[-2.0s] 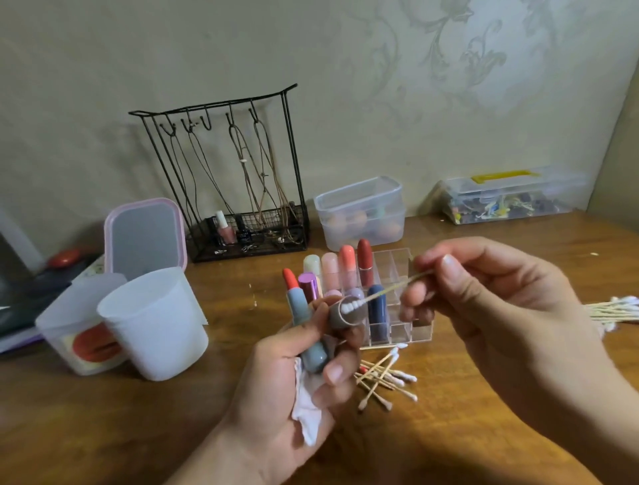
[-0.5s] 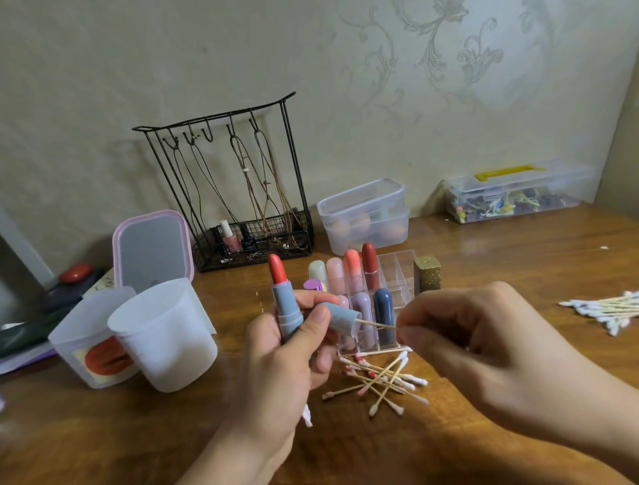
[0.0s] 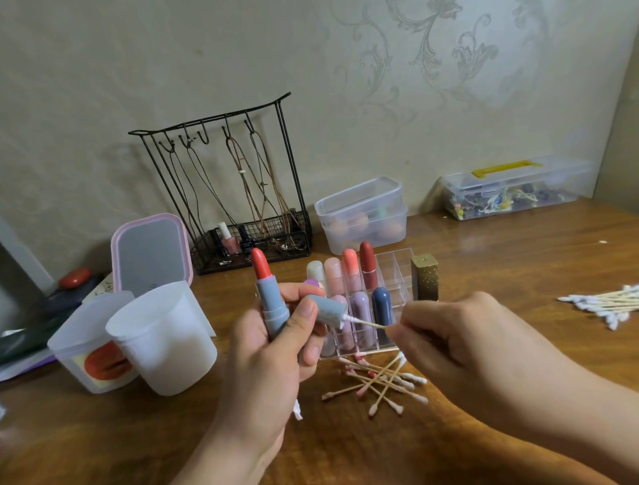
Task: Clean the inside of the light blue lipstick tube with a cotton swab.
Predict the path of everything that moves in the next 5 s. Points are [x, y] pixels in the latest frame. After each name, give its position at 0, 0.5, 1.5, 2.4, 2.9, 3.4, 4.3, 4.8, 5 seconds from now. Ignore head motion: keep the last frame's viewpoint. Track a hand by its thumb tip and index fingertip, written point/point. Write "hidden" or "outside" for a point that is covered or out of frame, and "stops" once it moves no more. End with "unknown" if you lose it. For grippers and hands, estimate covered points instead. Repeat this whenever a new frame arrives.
light blue lipstick tube: [272, 299] [278, 300] [300, 310] [280, 321] [299, 333] [296, 328] [289, 318] [286, 310] [285, 309]
light blue lipstick cap: [326, 311] [332, 316] [358, 328] [312, 306] [322, 311] [327, 317] [339, 328] [350, 335] [350, 334]
wooden cotton swab: [371, 324] [368, 342] hidden [352, 347] [364, 318] hidden hidden [366, 351] [377, 342]
crumpled stained tissue: [298, 410] [300, 415] [318, 425] [292, 397] [300, 406] [303, 403] [311, 395] [321, 403] [322, 403]
left hand: [313, 303]/[324, 289] [319, 308]/[329, 296] [342, 317]/[360, 309] [305, 305]/[322, 309] [321, 327]/[339, 323] unknown
right hand: [391, 333]/[437, 354] [384, 349]/[436, 369] [378, 340]/[423, 371] [373, 357]/[369, 350] [376, 341]/[384, 332] unknown

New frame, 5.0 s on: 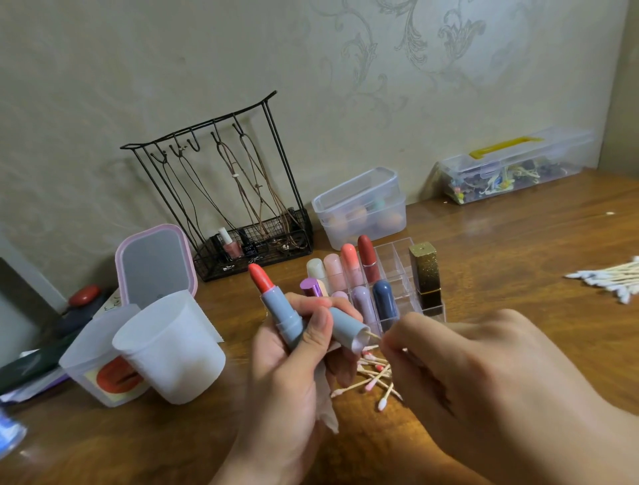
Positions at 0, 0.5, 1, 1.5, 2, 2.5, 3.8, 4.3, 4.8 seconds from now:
light blue lipstick tube: [282, 311] [282, 314] [292, 313] [287, 312] [273, 307] [288, 314] [255, 305] [248, 304] [255, 312]
light blue lipstick cap: [348, 330] [350, 329] [357, 324] [350, 324] [332, 319] [352, 331] [295, 309] [289, 300] [298, 299]
wooden cotton swab: [375, 336] hidden hidden hidden [365, 322] hidden [367, 347] [395, 371] hidden
crumpled stained tissue: [324, 402] [338, 409] [345, 412] [337, 413] [322, 404] [337, 416] [289, 385] [285, 377] [294, 379]
left hand: [333, 314]/[338, 310] [339, 303]/[332, 308] [340, 307]/[337, 307] [330, 309]/[329, 305] [316, 303]/[319, 300] [335, 311]/[336, 306] [281, 288]/[298, 291] [272, 284]/[294, 286] [286, 290]/[315, 297]
right hand: [381, 343]/[399, 362] [370, 364]/[388, 373] [373, 328]/[385, 349] [369, 337]/[380, 354] [376, 328]/[397, 356] [364, 356]/[381, 374] [378, 368]/[388, 373] [355, 374]/[363, 357] [304, 394]/[298, 384]

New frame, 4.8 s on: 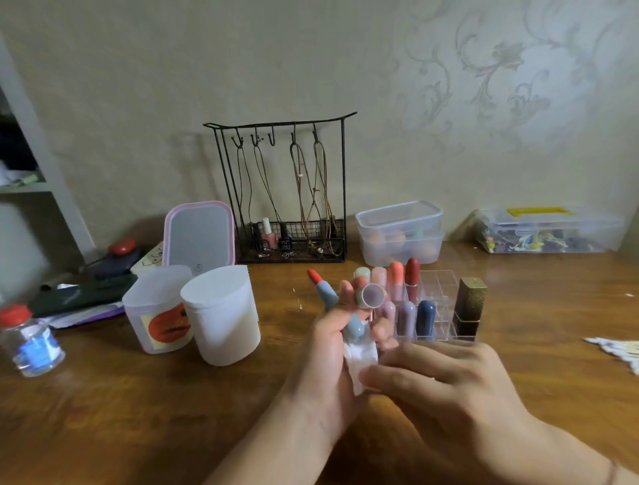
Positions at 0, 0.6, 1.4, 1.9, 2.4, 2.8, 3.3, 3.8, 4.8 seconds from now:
light blue lipstick tube: [330, 299] [313, 297] [345, 295] [341, 294] [354, 298] [365, 304] [354, 300] [369, 302] [338, 286]
light blue lipstick cap: [370, 297] [359, 295] [398, 314] [388, 314] [404, 323] [416, 333] [403, 328] [416, 333] [388, 307]
crumpled stained tissue: [360, 362] [374, 366] [451, 321] [412, 323] [421, 333] [433, 337] [420, 337] [432, 340] [403, 404]
left hand: [360, 287]/[389, 299] [345, 284]/[350, 287] [386, 298]/[387, 300] [380, 295]/[386, 299] [396, 303]/[395, 305] [406, 312]/[402, 313] [395, 304]/[393, 310] [413, 315]/[409, 309] [378, 289]/[381, 294]
right hand: [375, 374]/[363, 367] [362, 375]/[378, 361] [426, 326]/[433, 310] [421, 333]/[422, 323] [419, 341]/[437, 339] [425, 332]/[434, 379] [422, 353]/[429, 348] [435, 348]/[455, 353] [404, 346]/[400, 302]

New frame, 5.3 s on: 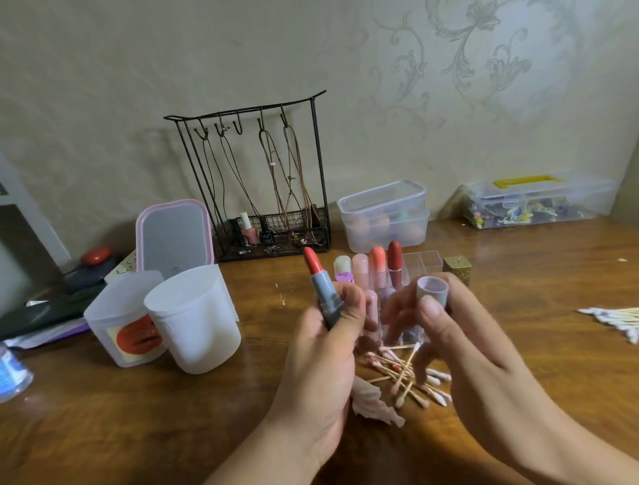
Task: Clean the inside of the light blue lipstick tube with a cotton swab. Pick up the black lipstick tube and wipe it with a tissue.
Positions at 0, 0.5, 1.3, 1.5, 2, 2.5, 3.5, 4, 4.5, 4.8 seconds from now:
light blue lipstick tube: [324, 290] [368, 302] [384, 311] [378, 310] [385, 295] [373, 303] [439, 278] [430, 319] [406, 326] [406, 326]
light blue lipstick cap: [431, 296] [424, 309] [447, 311] [430, 309] [448, 308] [433, 299] [453, 254] [432, 290] [427, 299] [427, 299]
crumpled stained tissue: [374, 402] [374, 402] [374, 402] [374, 402] [374, 402] [374, 402] [374, 402] [370, 406] [318, 352] [316, 356]
left hand: [365, 288]/[380, 296] [351, 276]/[397, 288] [387, 310]/[385, 295] [377, 299]/[392, 294] [387, 303]/[421, 284] [397, 309]/[392, 292] [373, 298]/[360, 270] [387, 391]/[397, 367] [317, 354]/[321, 315] [215, 276]/[170, 252]
right hand: [421, 308]/[386, 309] [378, 323]/[371, 319] [378, 341]/[396, 321] [395, 311]/[382, 313] [396, 323]/[380, 302] [413, 326]/[430, 286] [462, 253]/[454, 234] [437, 293]/[432, 277] [444, 276]/[436, 267] [269, 301]/[236, 262]

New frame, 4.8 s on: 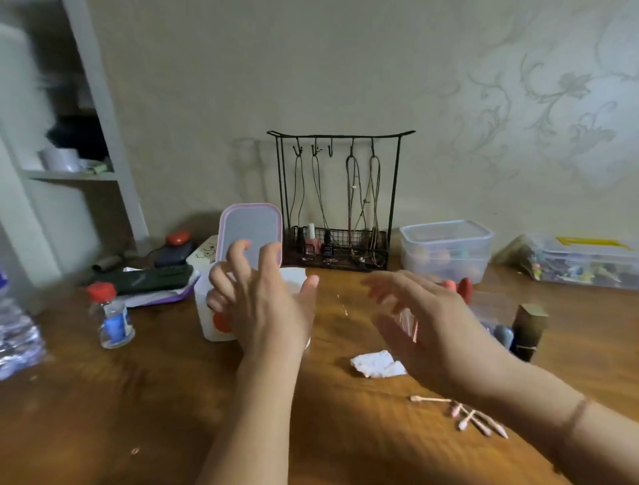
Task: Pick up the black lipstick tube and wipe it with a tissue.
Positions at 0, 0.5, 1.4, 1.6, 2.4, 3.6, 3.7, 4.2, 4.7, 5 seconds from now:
white toilet paper roll: [294, 283] [287, 331] [288, 336] [294, 336] [293, 333] [298, 315] stops
white tissue sheet: hidden hidden [331, 340] [339, 323] [331, 373] stops
black and gold lipstick tube: [522, 351] [522, 351] [522, 351] [522, 351] [522, 351] [511, 349] [509, 349] [504, 345] [488, 334] [483, 331]
glittery black-gold lipstick cap: [529, 324] [529, 324] [529, 324] [529, 324] [529, 324] [563, 316] [574, 310] [586, 354] [578, 358] [571, 359]
left hand: [312, 279]/[280, 251] [291, 322]/[317, 286] [316, 291]/[316, 256] [314, 290]/[317, 258] [320, 308]/[334, 266] [558, 348]/[550, 329] [557, 353]/[543, 343] [539, 348]/[528, 350] [522, 340]/[514, 358] [518, 337]/[505, 353]
right hand: [376, 310]/[356, 273] [310, 297]/[310, 243] [334, 303]/[328, 300] [353, 298]/[345, 293] [339, 342]/[351, 333] [543, 315]/[534, 305] [563, 308]/[539, 304] [566, 359]/[555, 324] [560, 369]/[542, 338] [545, 368]/[524, 333]

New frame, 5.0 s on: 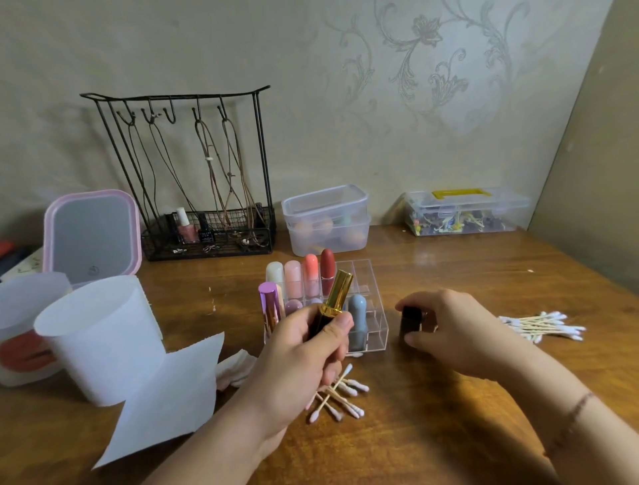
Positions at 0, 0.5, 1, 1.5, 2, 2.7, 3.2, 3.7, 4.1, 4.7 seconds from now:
white tissue sheet: [166, 400] [166, 400] [166, 400] [154, 373] [140, 344] [273, 301] [268, 337] [305, 367] [280, 339] [291, 327]
black and gold lipstick tube: [330, 309] [324, 295] [287, 264] [334, 277] [308, 293] [371, 251] [309, 284] [331, 277] [357, 268] [295, 313]
glittery black-gold lipstick cap: [410, 323] [398, 327] stops
left hand: [349, 314]/[352, 328] [344, 300]/[350, 318] [301, 257]/[332, 260] [268, 413]/[256, 352] [126, 315]/[109, 347] [247, 310]/[261, 292] [217, 344]/[274, 305] [300, 399]/[313, 387] [263, 320]/[271, 313] [252, 332]/[276, 312]
right hand: [405, 330]/[389, 297] [393, 297]/[399, 269] [301, 309]/[277, 311] [354, 285]/[312, 317] [325, 305]/[284, 332] [400, 253]/[344, 276] [330, 309]/[300, 319] [347, 297]/[306, 337] [364, 294]/[348, 286] [283, 354]/[286, 327]

